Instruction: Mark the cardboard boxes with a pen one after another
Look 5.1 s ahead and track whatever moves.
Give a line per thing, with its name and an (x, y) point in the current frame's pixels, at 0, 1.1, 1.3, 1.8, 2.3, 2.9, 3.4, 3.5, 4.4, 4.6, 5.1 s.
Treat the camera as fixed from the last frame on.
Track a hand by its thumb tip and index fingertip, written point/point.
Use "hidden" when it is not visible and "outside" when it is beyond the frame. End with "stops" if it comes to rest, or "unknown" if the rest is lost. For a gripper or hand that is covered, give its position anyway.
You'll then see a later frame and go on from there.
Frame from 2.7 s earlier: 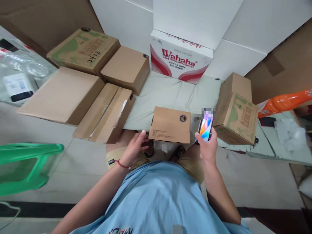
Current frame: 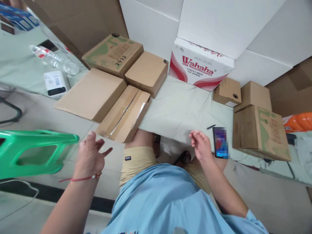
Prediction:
long taped cardboard box: (125, 114) (191, 132) (215, 150) (215, 161) (175, 133) (176, 137) (182, 139) (190, 138) (212, 132) (212, 132) (203, 155)
left hand: (96, 128)/(99, 133) (179, 161)/(173, 141) (180, 165)/(193, 163) (184, 160)/(189, 149) (168, 143)/(170, 141) (164, 129)/(174, 133) (163, 128)/(174, 129) (170, 135)/(177, 131) (197, 154)/(205, 132) (192, 149)/(202, 133) (174, 152)/(182, 141)
right hand: (193, 132)/(193, 133) (199, 152)/(202, 142) (209, 152)/(205, 147) unknown

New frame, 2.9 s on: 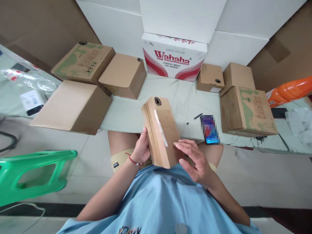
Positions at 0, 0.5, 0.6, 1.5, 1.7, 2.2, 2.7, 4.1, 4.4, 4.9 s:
long taped cardboard box: (161, 132) (164, 133) (171, 131) (188, 119) (188, 120) (183, 144) (162, 119) (151, 117) (172, 128) (174, 124)
pen with black tip: (198, 116) (198, 116) (198, 116) (198, 116) (198, 116) (198, 116) (198, 116) (205, 121) (211, 124) (190, 96)
left hand: (147, 127)/(160, 129) (138, 125)/(153, 125) (142, 131)/(154, 126) (172, 144)/(176, 121) (170, 141)/(174, 122) (148, 147)/(157, 134) (143, 136)/(146, 120) (147, 136)/(141, 129) (157, 145)/(155, 135) (176, 144)/(173, 130)
right hand: (180, 162)/(175, 146) (185, 156)/(183, 142) (186, 155)/(186, 140) (201, 140)/(205, 123) (204, 140)/(206, 125) (187, 159)/(202, 132) (177, 143)/(172, 131) (201, 121)/(201, 118) (205, 117)/(205, 117) (181, 92)/(181, 96)

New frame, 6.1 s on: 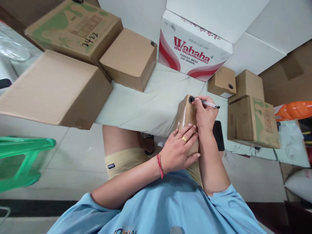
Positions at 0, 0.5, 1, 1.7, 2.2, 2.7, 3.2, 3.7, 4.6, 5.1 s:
black smartphone: (219, 135) (219, 135) (219, 135) (219, 135) (219, 135) (219, 135) (217, 132) (215, 137) (212, 116) (223, 129)
long taped cardboard box: (188, 124) (188, 123) (188, 124) (188, 124) (188, 124) (190, 124) (190, 127) (192, 127) (194, 133) (193, 129)
pen with black tip: (207, 103) (210, 103) (209, 103) (210, 106) (209, 106) (209, 118) (203, 121) stops
left hand: (199, 156)/(199, 134) (199, 156)/(199, 134) (200, 156)/(199, 135) (199, 156)/(199, 135) (198, 155)/(199, 135) (198, 155)/(197, 136) (191, 164)/(200, 136) (194, 162)/(201, 136) (179, 150)/(171, 134) (181, 143)/(170, 132)
right hand: (197, 98)/(196, 99) (201, 98)/(200, 100) (201, 99)/(199, 100) (201, 103)/(201, 107) (198, 102)/(197, 104) (206, 115)/(203, 112) (212, 135)/(226, 133) (206, 136)/(218, 136) (192, 121)/(212, 114) (212, 128)/(225, 128)

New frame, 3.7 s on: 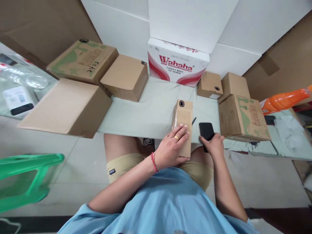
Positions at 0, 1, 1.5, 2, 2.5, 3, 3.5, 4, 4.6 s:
black smartphone: (207, 135) (189, 114) (212, 127) (205, 130) (207, 133) stops
long taped cardboard box: (182, 127) (181, 132) (182, 129) (180, 128) (193, 126) (218, 86) (219, 79) stops
large plain cardboard box: (67, 107) (67, 107) (67, 107) (67, 107) (67, 107) (67, 107) (67, 107) (71, 108) (160, 130)
left hand: (187, 160)/(190, 134) (169, 148)/(163, 136) (172, 142)/(164, 135) (173, 142)/(172, 136) (177, 140)/(182, 143) (173, 151)/(172, 153) unknown
right hand: (200, 136)/(212, 135) (178, 121)/(195, 113) (203, 127)/(215, 126) (198, 131)/(206, 127) (198, 146)/(190, 141) (223, 95)/(222, 95) (208, 123)/(208, 120) (203, 137)/(202, 136) (183, 146)/(180, 137)

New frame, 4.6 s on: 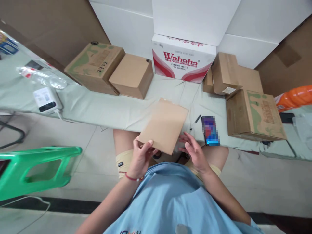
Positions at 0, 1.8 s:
large plain cardboard box: (164, 126) (179, 134)
right hand: (186, 142)/(184, 134) (204, 145)/(205, 134)

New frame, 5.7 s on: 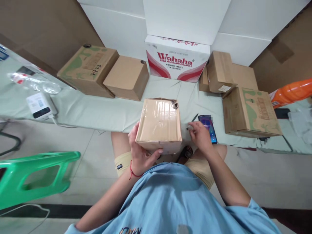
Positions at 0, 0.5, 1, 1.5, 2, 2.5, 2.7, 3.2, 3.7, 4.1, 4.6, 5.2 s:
black smartphone: (208, 129) (208, 129) (208, 129) (208, 129) (208, 129) (208, 129) (208, 129) (206, 127) (199, 128) (186, 131) (185, 132) (209, 129)
large plain cardboard box: hidden (163, 133) (165, 137) (166, 137) (166, 137) (166, 138) (165, 137) (166, 137) (167, 138) (165, 137) (165, 137) (150, 129)
pen with black tip: (195, 118) (189, 116) (212, 111) (187, 114) (159, 112) (187, 122) (187, 125) (189, 122) stops
right hand: (190, 129)/(185, 124) (191, 118)/(190, 119) (207, 107)/(212, 110) (187, 115)/(185, 117) (183, 117)/(180, 119) (196, 120)/(194, 116) (194, 128)/(191, 123) (200, 134)/(212, 132) unknown

